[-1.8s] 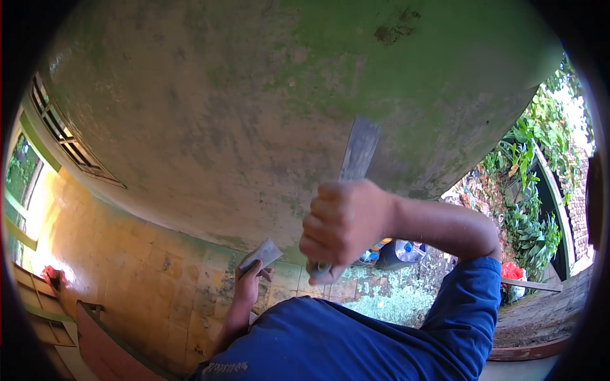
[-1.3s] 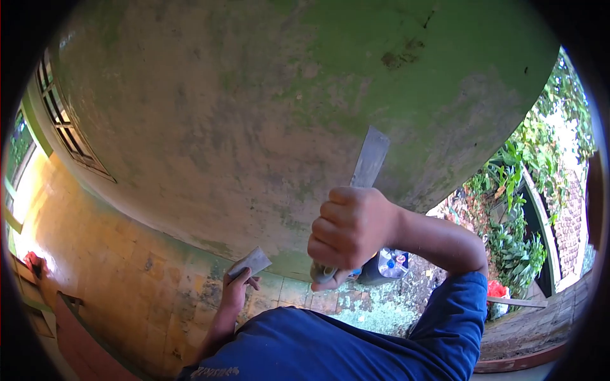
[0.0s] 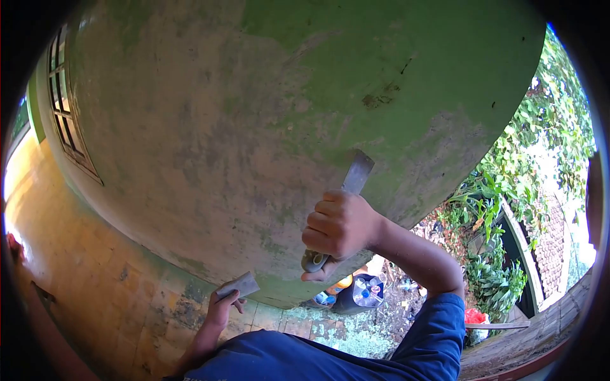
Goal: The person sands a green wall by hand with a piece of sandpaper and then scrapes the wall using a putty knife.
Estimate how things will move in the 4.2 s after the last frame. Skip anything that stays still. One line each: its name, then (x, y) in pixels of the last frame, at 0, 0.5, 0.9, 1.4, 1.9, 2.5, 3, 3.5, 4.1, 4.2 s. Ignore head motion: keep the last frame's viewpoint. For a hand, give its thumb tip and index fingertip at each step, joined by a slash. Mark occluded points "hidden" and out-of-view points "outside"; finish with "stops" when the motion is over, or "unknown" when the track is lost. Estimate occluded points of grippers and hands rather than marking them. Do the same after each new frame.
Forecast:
metal putty knife with green handle: (347, 197) (354, 198) (344, 197) (330, 222) (332, 217) (457, 218) (440, 197) (438, 192) (429, 197) (435, 198)
right hand: (307, 272)/(331, 242) (311, 275)/(334, 244) (305, 278)/(327, 244) (300, 279)/(320, 253) (298, 279)/(321, 248) (497, 303)/(479, 258) (487, 258)/(462, 225) (486, 266)/(461, 229) (481, 267)/(449, 223) (482, 275)/(454, 231)

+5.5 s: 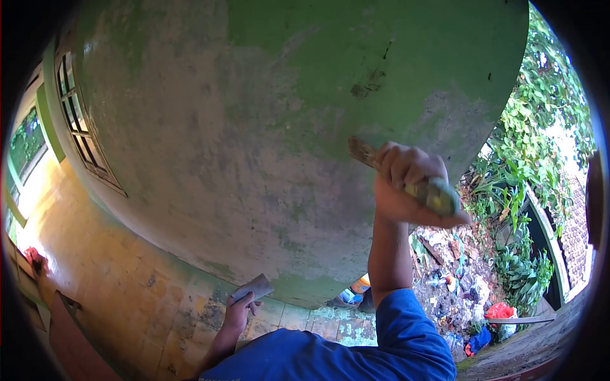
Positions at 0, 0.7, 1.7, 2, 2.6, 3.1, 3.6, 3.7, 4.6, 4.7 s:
metal putty knife with green handle: (396, 170) (395, 190) (379, 169) (367, 170) (389, 183) (413, 172) (433, 158) (430, 158) (439, 143) (455, 156)
left hand: (251, 293)/(254, 293) (254, 292)/(257, 289) (251, 290)/(255, 287) (251, 288)/(254, 286) (251, 284)/(255, 283) stops
right hand: (473, 239)/(422, 189) (463, 250)/(406, 201) (458, 243)/(408, 192) (449, 233)/(392, 186) (457, 253)/(406, 201) (479, 255)/(443, 199) (498, 242)/(474, 187) (493, 233)/(459, 178) (503, 231)/(473, 167) (506, 235)/(481, 174)

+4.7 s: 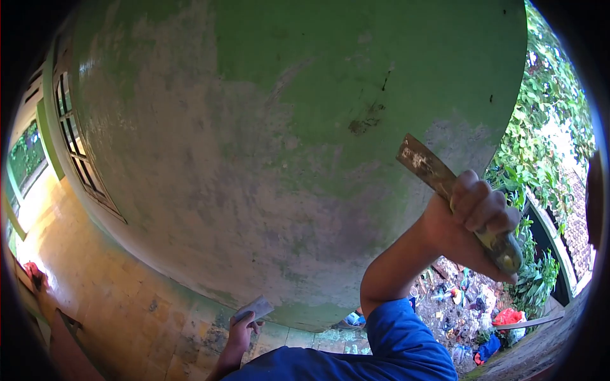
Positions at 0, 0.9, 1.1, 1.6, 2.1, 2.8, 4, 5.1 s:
metal putty knife with green handle: (457, 194) (455, 203) (431, 179) (428, 177) (446, 198) (409, 171) (473, 185) (301, 319)
gray piece of sandpaper: (253, 311) (251, 311) (252, 312) (253, 311) (249, 313) (251, 314) (249, 313) (257, 294)
left hand: (252, 313)/(256, 312) (251, 314)/(255, 312) (251, 316)/(254, 313) (252, 315)/(255, 313) (248, 315)/(251, 315) (250, 317)/(253, 316) (249, 315)/(252, 314) (252, 295)/(256, 296)
right hand: (509, 269)/(485, 215) (503, 281)/(485, 233) (501, 257)/(462, 204) (499, 267)/(466, 214) (499, 274)/(466, 217) (487, 255)/(446, 199) (519, 258)/(508, 211) (313, 316)/(319, 314)

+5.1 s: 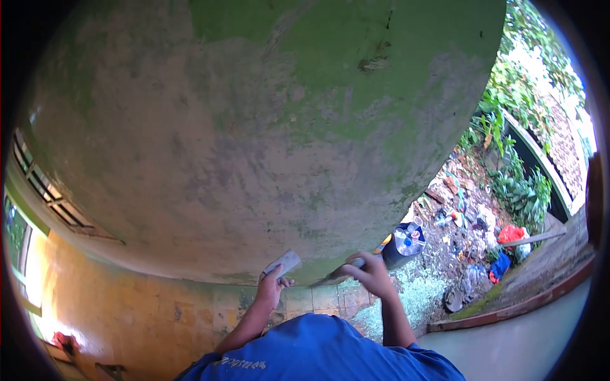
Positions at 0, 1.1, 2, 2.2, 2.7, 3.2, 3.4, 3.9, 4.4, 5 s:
metal putty knife with green handle: (338, 273) (400, 226) (412, 179) (407, 161) (406, 160) (401, 170) (398, 115) (397, 190) (406, 137) (414, 171)
gray piece of sandpaper: (283, 264) (255, 274) (251, 279) (251, 280) (252, 274) (250, 275) (244, 276) (244, 274) (254, 272) (254, 273)
left hand: (280, 266)/(282, 266) (251, 276)/(254, 276) (246, 281)/(249, 279) (246, 281)/(249, 280) (247, 275)/(250, 275) (245, 275)/(248, 274) (239, 276)/(242, 276) (239, 274)/(242, 274) (249, 274)/(252, 272) (248, 275)/(251, 274)
right hand: (350, 267)/(354, 263) (403, 217)/(395, 219) (420, 138)/(411, 160) (410, 122)/(403, 147) (409, 116)/(403, 142) (407, 125)/(398, 151) (402, 76)/(395, 102) (405, 149)/(398, 174) (408, 94)/(402, 123) (420, 128)/(411, 152)

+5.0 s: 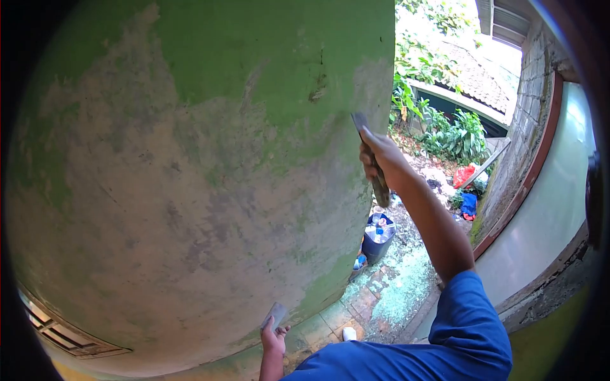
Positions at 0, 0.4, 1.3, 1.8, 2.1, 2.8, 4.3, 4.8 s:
metal putty knife with green handle: (372, 157) (369, 138) (365, 134) (371, 129) (362, 126) (358, 109) (324, 315) (335, 283)
gray piece of sandpaper: (274, 315) (275, 324) (286, 327) (285, 328) (285, 331) (288, 328) (297, 314) (302, 294)
left hand: (271, 319)/(272, 318) (273, 326)/(274, 325) (282, 329)/(283, 328) (283, 331)/(283, 330) (282, 334)/(283, 332) (284, 331)/(284, 330) (305, 319)/(301, 314) (305, 298)/(304, 297)
right hand: (363, 126)/(364, 146) (358, 110)/(361, 131) (353, 105)/(356, 126) (357, 102)/(361, 123) (351, 102)/(355, 124) (347, 80)/(349, 106) (338, 324)/(327, 312) (352, 289)/(342, 279)

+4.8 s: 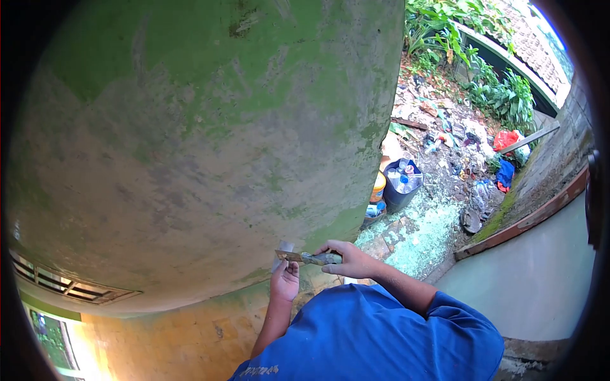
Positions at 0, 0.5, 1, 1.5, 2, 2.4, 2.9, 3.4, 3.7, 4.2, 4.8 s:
metal putty knife with green handle: (308, 258) (318, 250) (346, 206) (330, 179) (334, 170) (331, 176) (332, 162) (331, 136) (329, 136) (336, 163) (341, 153)
gray piece of sandpaper: (282, 255) (287, 254) (297, 256) (291, 265) (295, 260) stops
left hand: (284, 261)/(283, 259) (284, 262)/(287, 257) (296, 263)/(299, 255) (293, 269)/(293, 259) (290, 265)/(295, 262) (290, 266)/(293, 262) (288, 265)/(293, 261) (286, 267)/(291, 262) (286, 268)/(292, 261) (287, 267)/(294, 262) (291, 267)/(294, 264)
right hand: (325, 270)/(318, 254) (320, 258)/(320, 247) (339, 270)/(341, 238) (322, 247)/(336, 220) (334, 244)/(342, 212) (331, 247)/(337, 214) (325, 234)/(338, 204) (322, 220)/(334, 187) (322, 230)/(334, 192) (330, 246)/(344, 209) (327, 234)/(344, 196)

